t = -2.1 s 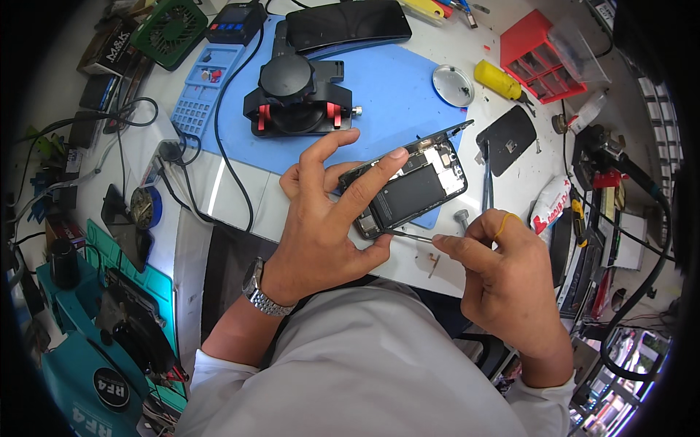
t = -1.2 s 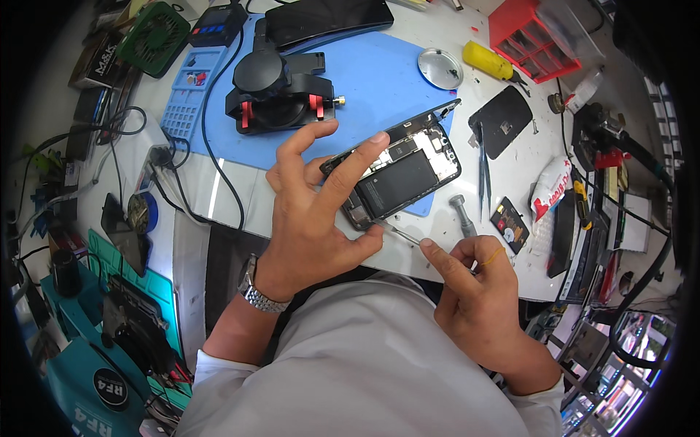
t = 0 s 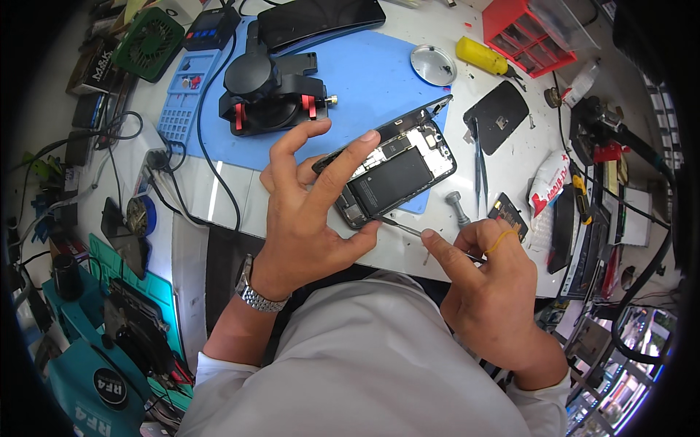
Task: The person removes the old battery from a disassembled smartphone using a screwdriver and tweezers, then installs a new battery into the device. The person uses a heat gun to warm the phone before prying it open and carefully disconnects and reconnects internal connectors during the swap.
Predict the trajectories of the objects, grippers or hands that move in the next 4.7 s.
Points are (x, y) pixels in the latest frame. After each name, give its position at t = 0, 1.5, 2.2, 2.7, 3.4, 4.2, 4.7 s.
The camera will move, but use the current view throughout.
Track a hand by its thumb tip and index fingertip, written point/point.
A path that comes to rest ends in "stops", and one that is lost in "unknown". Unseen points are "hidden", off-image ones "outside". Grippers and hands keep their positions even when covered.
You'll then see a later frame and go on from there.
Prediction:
thin metal pry tool: (420, 234) (414, 237) (412, 237) (412, 237) (415, 242) (482, 194) (470, 211)
left hand: (362, 223)/(369, 140) (363, 221)/(362, 134) (360, 220)/(360, 134) (361, 219)/(366, 135) (360, 221)/(355, 135) (362, 225)/(357, 141) (370, 219)/(360, 140)
right hand: (459, 277)/(432, 234) (447, 285)/(419, 238) (438, 279)/(418, 237) (437, 274)/(415, 236) (436, 278)/(418, 245) (519, 240)/(505, 204) (491, 255)/(482, 218)

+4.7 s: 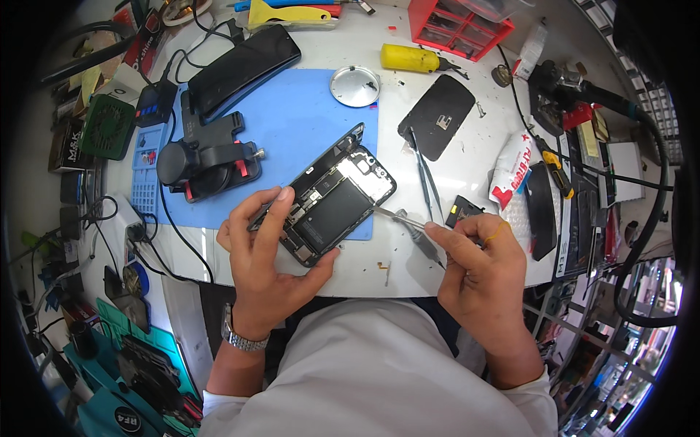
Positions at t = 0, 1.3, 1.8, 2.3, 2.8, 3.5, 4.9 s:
thin metal pry tool: (419, 226) (414, 226) (456, 176) (464, 173) stops
left hand: (326, 252)/(288, 188) (324, 257)/(277, 190) (322, 254)/(282, 186) (326, 253)/(285, 183) (324, 255)/(298, 180) (323, 252)/(291, 177) (324, 236)/(293, 171)
right hand: (456, 262)/(433, 231) (444, 249)/(422, 225) (488, 207)/(476, 189) (347, 237)/(388, 202) (324, 240)/(379, 204) (325, 240)/(380, 200) (327, 229)/(368, 184)

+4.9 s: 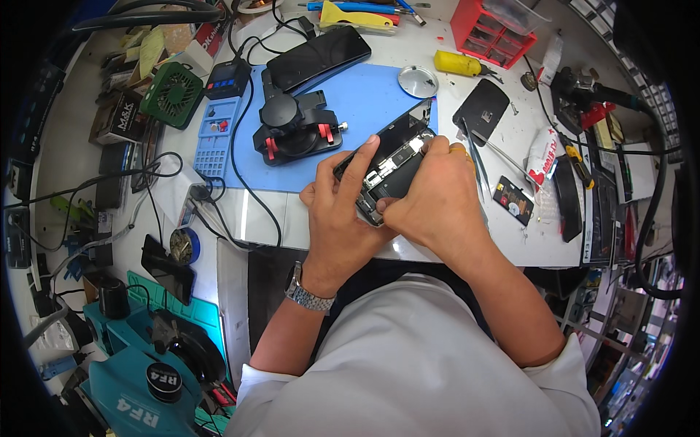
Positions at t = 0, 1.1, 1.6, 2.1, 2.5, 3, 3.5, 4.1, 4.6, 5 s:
left hand: (392, 204)/(375, 140) (391, 221)/(374, 141) (390, 218)/(374, 142) (393, 219)/(376, 142) (400, 229)/(373, 147) (400, 224)/(373, 143) (394, 226)/(369, 146) (396, 228)/(368, 147) stops
right hand: (394, 198)/(428, 163) (398, 198)/(431, 161) (394, 202)/(431, 161) (395, 209)/(431, 155) (412, 181)/(405, 168) (411, 189)/(396, 180) (414, 197)/(392, 178) (427, 190)/(430, 166) (419, 183)/(429, 167) (416, 173)/(427, 165)

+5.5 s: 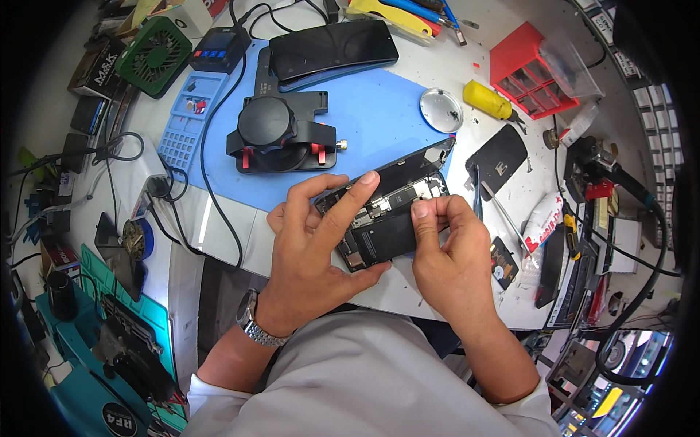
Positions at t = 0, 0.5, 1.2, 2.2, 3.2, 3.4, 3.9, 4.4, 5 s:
plain black phone battery: (392, 235) (389, 239) (386, 245) (389, 243) (393, 237) (392, 239) (391, 251) stops
right hand: (415, 204)/(417, 218) (405, 214)/(412, 226) (389, 231)/(411, 226) (387, 246)/(397, 231) (400, 217)/(405, 220) (400, 215)/(405, 217) (384, 255)/(392, 232) (390, 235)/(389, 226) (380, 251)/(380, 226)

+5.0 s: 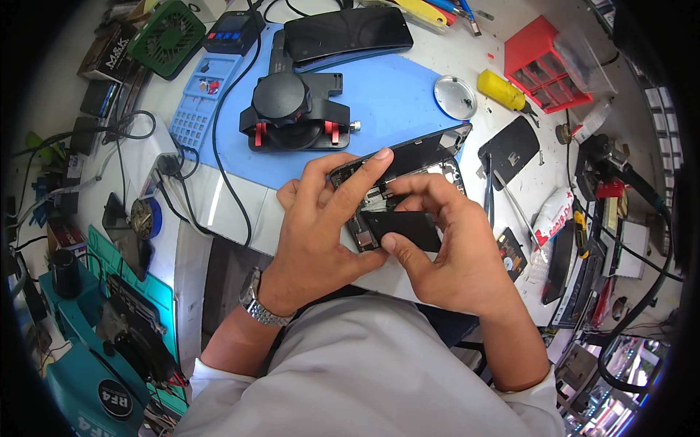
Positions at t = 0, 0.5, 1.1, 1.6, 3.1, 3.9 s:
plain black phone battery: (402, 229) (402, 226) (400, 225) (404, 222) (406, 222) (543, 277)
left hand: (385, 250)/(389, 156) (387, 246)/(386, 149) (386, 247)/(384, 149) (385, 251)/(384, 149) (386, 246)/(380, 148) (376, 245)/(367, 150)
right hand: (391, 234)/(392, 209) (390, 230)/(385, 214) (388, 226)/(384, 220) (393, 226)/(385, 223) (394, 232)/(383, 219) (571, 278)/(546, 256)

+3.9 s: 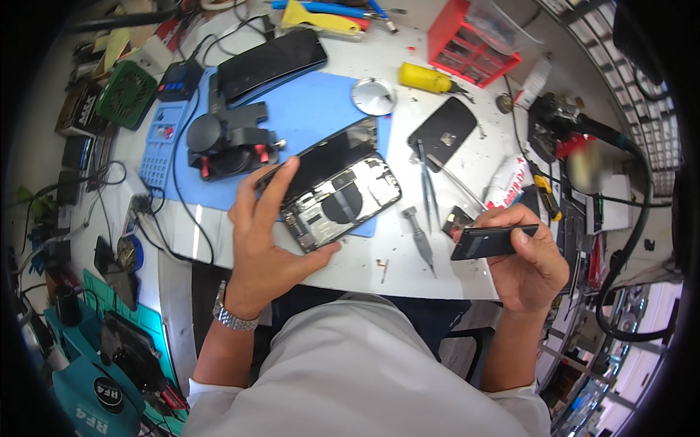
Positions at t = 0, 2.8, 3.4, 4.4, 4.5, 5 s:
left hand: (327, 246)/(294, 161) (320, 239)/(269, 152) (328, 244)/(295, 160) (334, 251)/(302, 170) stops
right hand: (524, 235)/(490, 220) (563, 336)/(574, 326) (455, 259)/(451, 240) (396, 230)/(381, 210) stops

